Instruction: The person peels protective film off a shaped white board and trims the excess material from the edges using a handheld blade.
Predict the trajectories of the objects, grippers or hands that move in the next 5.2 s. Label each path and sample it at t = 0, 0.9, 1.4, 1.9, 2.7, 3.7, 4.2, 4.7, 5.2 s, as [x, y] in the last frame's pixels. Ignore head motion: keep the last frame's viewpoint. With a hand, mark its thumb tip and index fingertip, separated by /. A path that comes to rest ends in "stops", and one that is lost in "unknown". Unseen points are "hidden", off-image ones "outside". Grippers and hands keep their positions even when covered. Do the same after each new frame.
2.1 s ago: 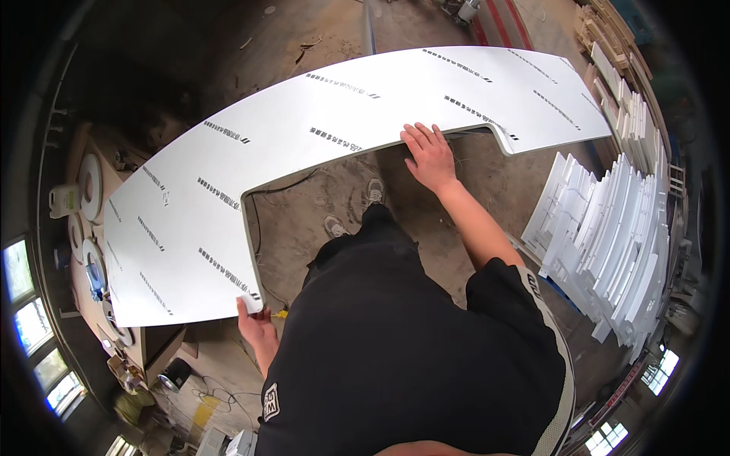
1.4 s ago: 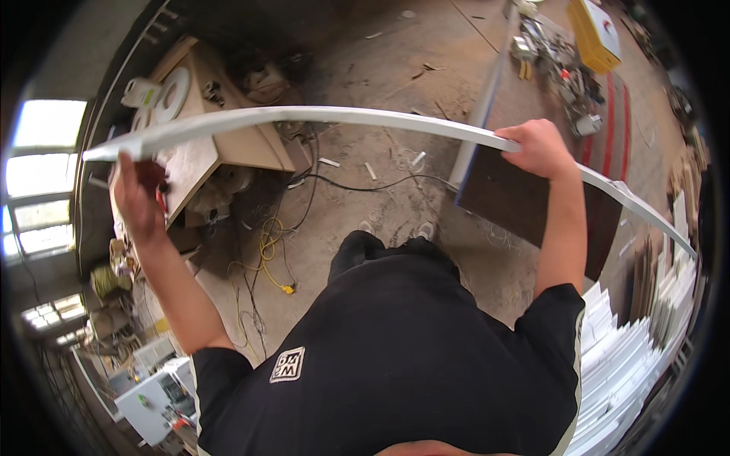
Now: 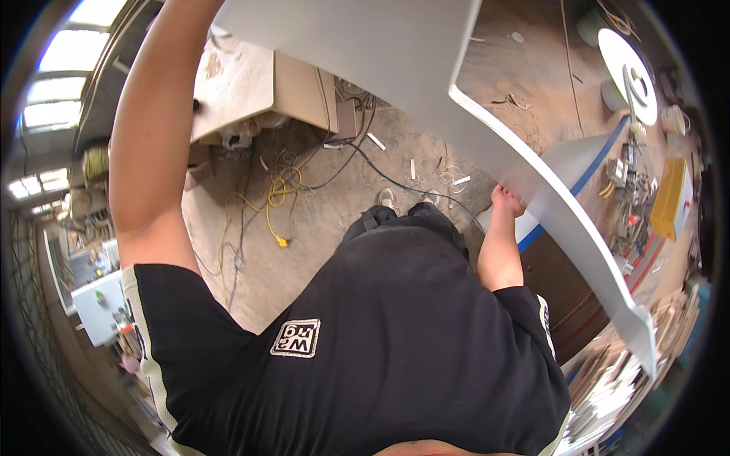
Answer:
large curved white board with a notch: [439, 120] [380, 223] [309, 290] [363, 366] [439, 385] [451, 345] [447, 345] [443, 403] [392, 304]
left hand: outside [145, 300]/[106, 253] [181, 365]/[151, 324] [259, 334]/[252, 310] [318, 278]/[329, 264] [355, 373]/[379, 356] [319, 389]/[351, 360] [310, 409]/[368, 381] [335, 309]/[389, 278]
right hand: [526, 196]/[522, 181] [511, 310]/[510, 295] [491, 364]/[493, 344] [522, 445]/[537, 421] outside/[551, 438] [473, 344]/[470, 343] [463, 373]/[460, 355] [502, 422]/[497, 416] [522, 416]/[534, 409]

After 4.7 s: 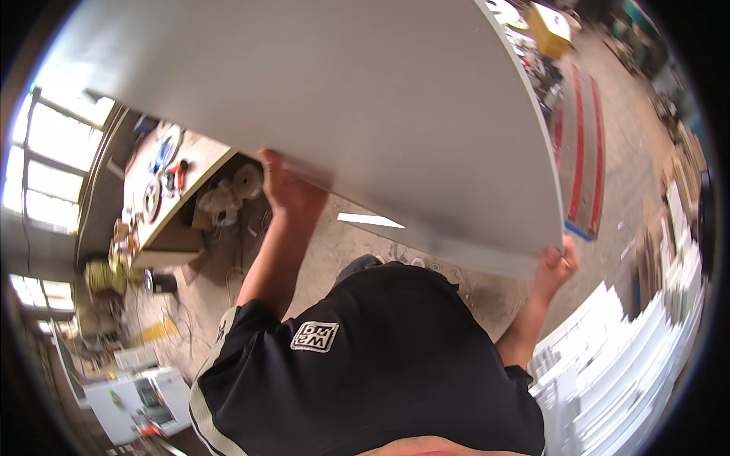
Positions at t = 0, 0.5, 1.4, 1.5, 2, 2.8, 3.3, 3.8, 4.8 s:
large curved white board with a notch: [388, 131] [355, 149] [437, 144] [438, 145] [395, 145] [436, 153] [448, 147] [443, 145] [397, 129]
left hand: [251, 155]/[298, 119] [293, 174]/[335, 155] [343, 142]/[363, 142] [347, 144]/[366, 145] [368, 151]/[379, 155] [341, 147]/[352, 153] [333, 144]/[343, 148] [339, 145]/[347, 152] [271, 194]/[276, 197]
right hand: [556, 237]/[551, 251] [528, 151]/[552, 166] [461, 86]/[488, 102] [462, 89]/[487, 105] [498, 155]/[499, 154] [530, 281]/[522, 277] [532, 268]/[524, 268] [525, 267]/[517, 271] [503, 254]/[494, 264]

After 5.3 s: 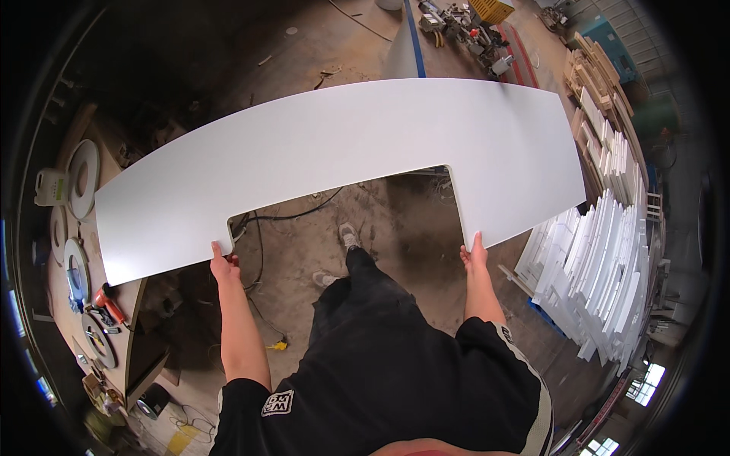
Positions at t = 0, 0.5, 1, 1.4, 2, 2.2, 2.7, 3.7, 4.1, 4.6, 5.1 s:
large curved white board with a notch: [348, 135] [347, 142] [316, 167] [281, 166] [257, 182] [261, 182] [263, 187] [221, 210] [208, 218] [204, 226] [203, 229]
black utility knife: [98, 340] [98, 340] [98, 340] [98, 340] [100, 338] [94, 348] [101, 340] [80, 320] [69, 285] [80, 247] [76, 266]
left hand: [213, 242]/[219, 245] [233, 268]/[239, 267] [250, 267]/[258, 266] [190, 305]/[194, 302] [120, 329]/[122, 332] [122, 338]/[122, 338] [132, 320]/[133, 320] [112, 306]/[102, 297] [97, 259]/[99, 252] [103, 217]/[105, 215] [104, 219]/[107, 217]
right hand: [479, 232]/[469, 241] [491, 227]/[483, 238] [452, 214]/[440, 228] [310, 207]/[319, 212] [262, 216]/[292, 219] [264, 216]/[291, 219] [265, 217]/[290, 218] [225, 269]/[244, 267] [208, 269]/[223, 272] [205, 274]/[221, 277] [205, 275]/[220, 278]

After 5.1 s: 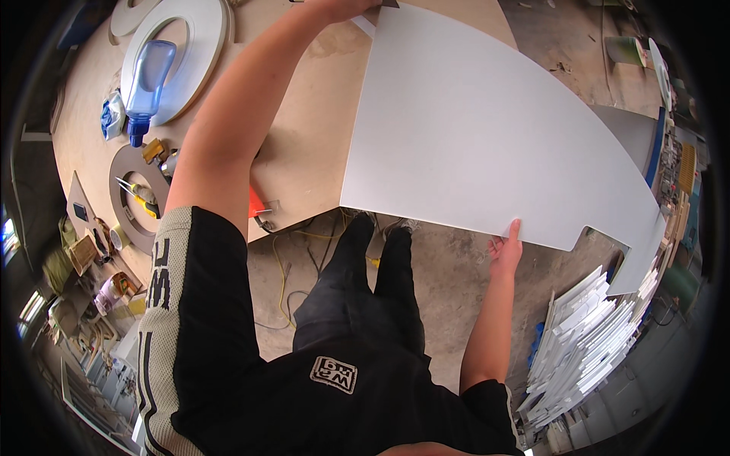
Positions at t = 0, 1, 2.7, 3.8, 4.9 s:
large curved white board with a notch: [547, 177] [551, 174] [559, 173] [560, 174] [573, 184]
black utility knife: [325, 37] [304, 153] [300, 224] [338, 228] [480, 244]
left hand: [376, 2]/[372, 4] [345, 139]/[344, 137] [331, 216]/[325, 225] [365, 220]/[353, 228] [471, 238]/[456, 240]
right hand: [518, 220]/[506, 222] [519, 215]/[506, 218] [558, 226]/[548, 229] [557, 226]/[545, 230] [547, 224]/[534, 232]

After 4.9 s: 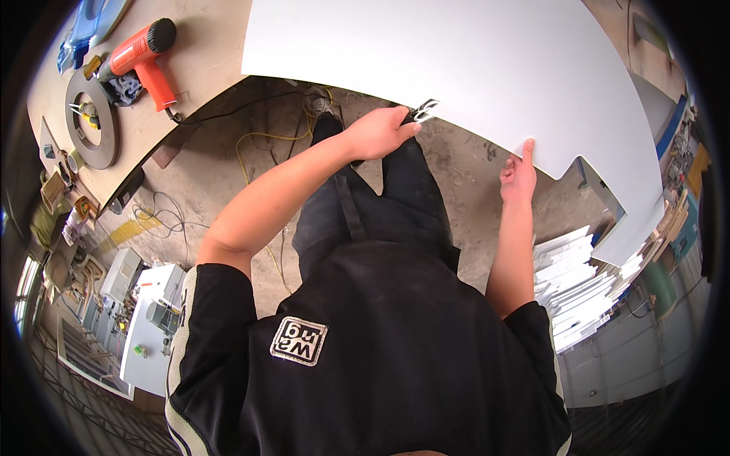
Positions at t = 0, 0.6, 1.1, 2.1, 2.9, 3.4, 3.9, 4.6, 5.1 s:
large curved white board with a notch: [570, 103] [577, 111] [579, 118] [592, 122] [599, 136] [587, 96] [581, 99] [582, 109] [585, 112]
black utility knife: [411, 116] [413, 121] [454, 134] [508, 160] [537, 180] [543, 183] [554, 167] [563, 161] [567, 162]
left hand: [421, 127]/[404, 130] [423, 128]/[410, 140] [463, 146]/[444, 147] [513, 169]/[500, 170] [543, 188]/[534, 194] [551, 185]/[546, 193] [563, 166]/[561, 174] [572, 161]/[565, 172] [574, 165]/[565, 175]
right hand: [531, 140]/[515, 148] [588, 153]/[575, 162] [570, 142]/[567, 160] [570, 138]/[586, 138] [581, 118]/[589, 114] [629, 91]/[636, 82] [627, 92]/[634, 84] [627, 95]/[633, 86] [628, 99]/[633, 88]

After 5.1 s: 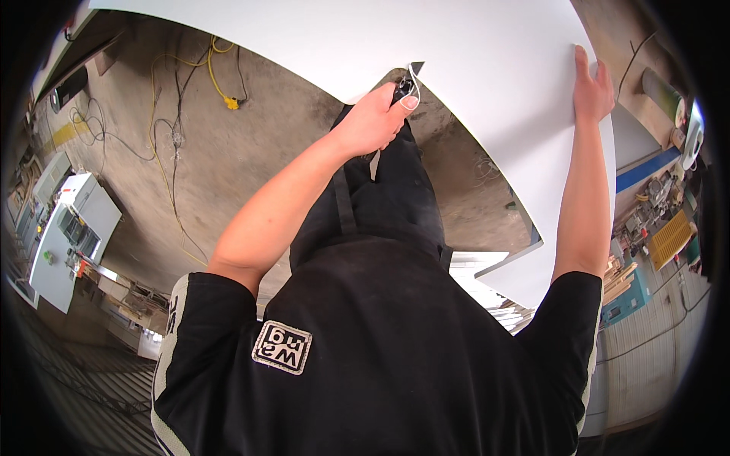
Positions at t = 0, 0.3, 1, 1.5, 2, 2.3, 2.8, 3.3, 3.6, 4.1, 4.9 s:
large curved white board with a notch: [496, 63] [492, 66] [488, 73] [484, 78] [477, 82] [486, 96] [517, 134] [514, 131] [488, 102] [492, 104] [509, 126]
black utility knife: [403, 91] [409, 96] [425, 109] [441, 121] [489, 175] [501, 193] [499, 186] [504, 193] [509, 201] [516, 211] [532, 230]
left hand: [417, 98]/[397, 113] [420, 105]/[398, 116] [430, 124]/[412, 127] [446, 135]/[429, 133] [487, 186]/[471, 178] [501, 203]/[485, 194] [502, 198]/[485, 191] [507, 203]/[494, 201] [512, 210]/[498, 208] [518, 218]/[507, 218] [531, 237]/[520, 236]
right hand: [576, 51]/[596, 57] [575, 51]/[597, 56] [576, 50]/[595, 57] [571, 43]/[595, 56] [569, 38]/[591, 56] [570, 34]/[588, 46] [558, 250]/[562, 252] [506, 283]/[495, 275] stops

